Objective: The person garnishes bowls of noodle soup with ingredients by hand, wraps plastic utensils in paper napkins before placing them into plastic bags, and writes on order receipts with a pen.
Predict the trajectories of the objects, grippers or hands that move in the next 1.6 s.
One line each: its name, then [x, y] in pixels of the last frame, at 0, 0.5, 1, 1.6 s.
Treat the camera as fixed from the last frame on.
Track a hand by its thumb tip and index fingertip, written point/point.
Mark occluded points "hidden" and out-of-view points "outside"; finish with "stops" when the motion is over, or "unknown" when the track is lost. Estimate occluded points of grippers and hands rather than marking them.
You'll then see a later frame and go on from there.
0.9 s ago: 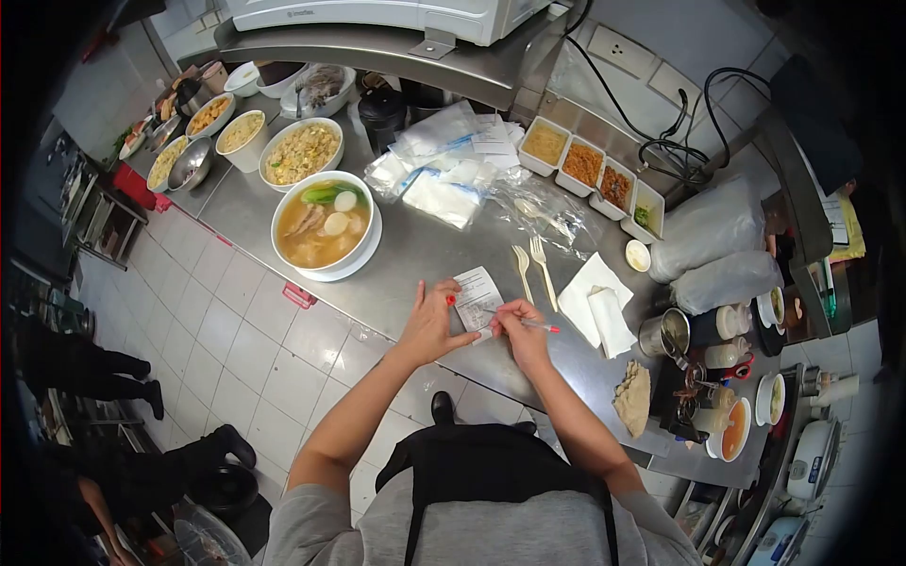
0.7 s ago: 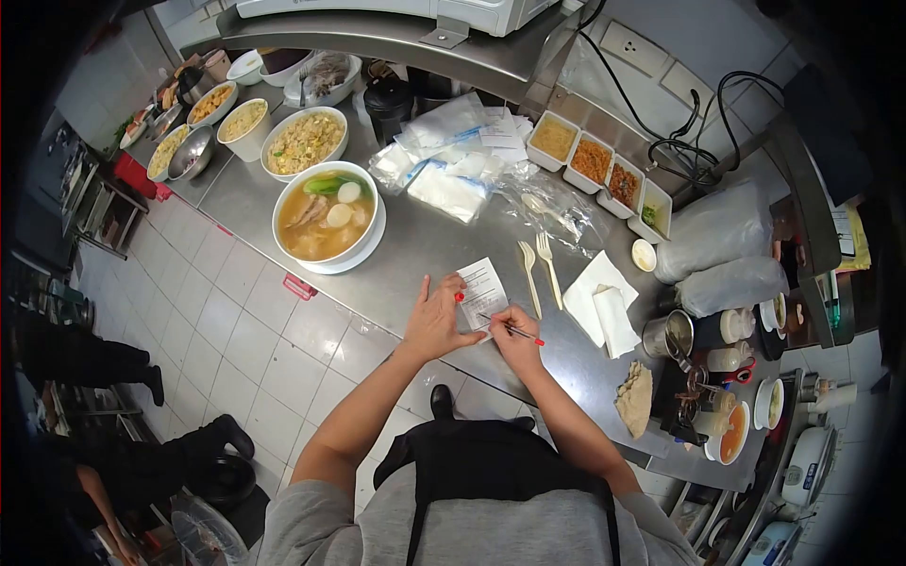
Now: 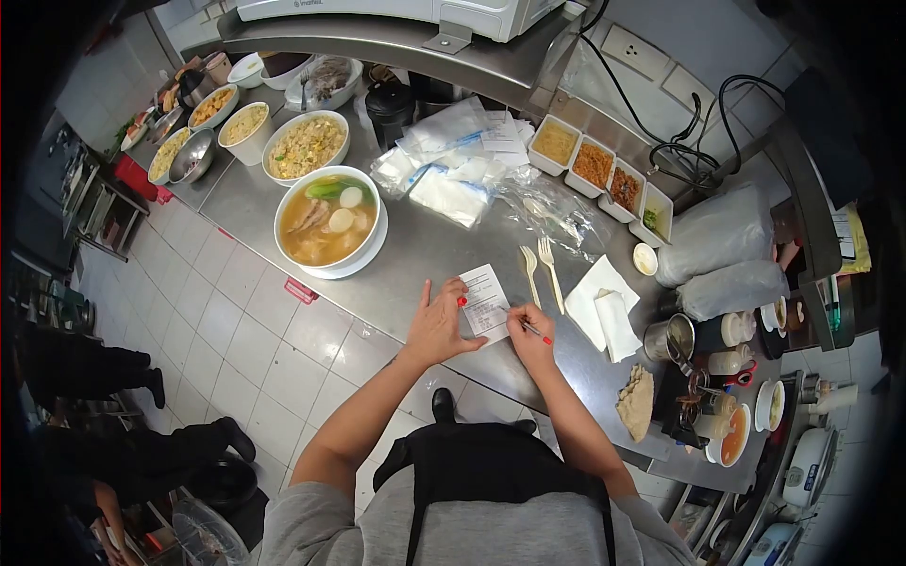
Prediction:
red pen cap: [462, 301] [462, 308] [464, 310] [497, 317]
left hand: [481, 340]/[464, 293] [484, 350]/[462, 298] [476, 347]/[461, 308] [503, 340]/[497, 322]
right hand: [511, 316]/[513, 317] [510, 307]/[493, 307] [498, 310]/[482, 315] [535, 321]/[524, 323]

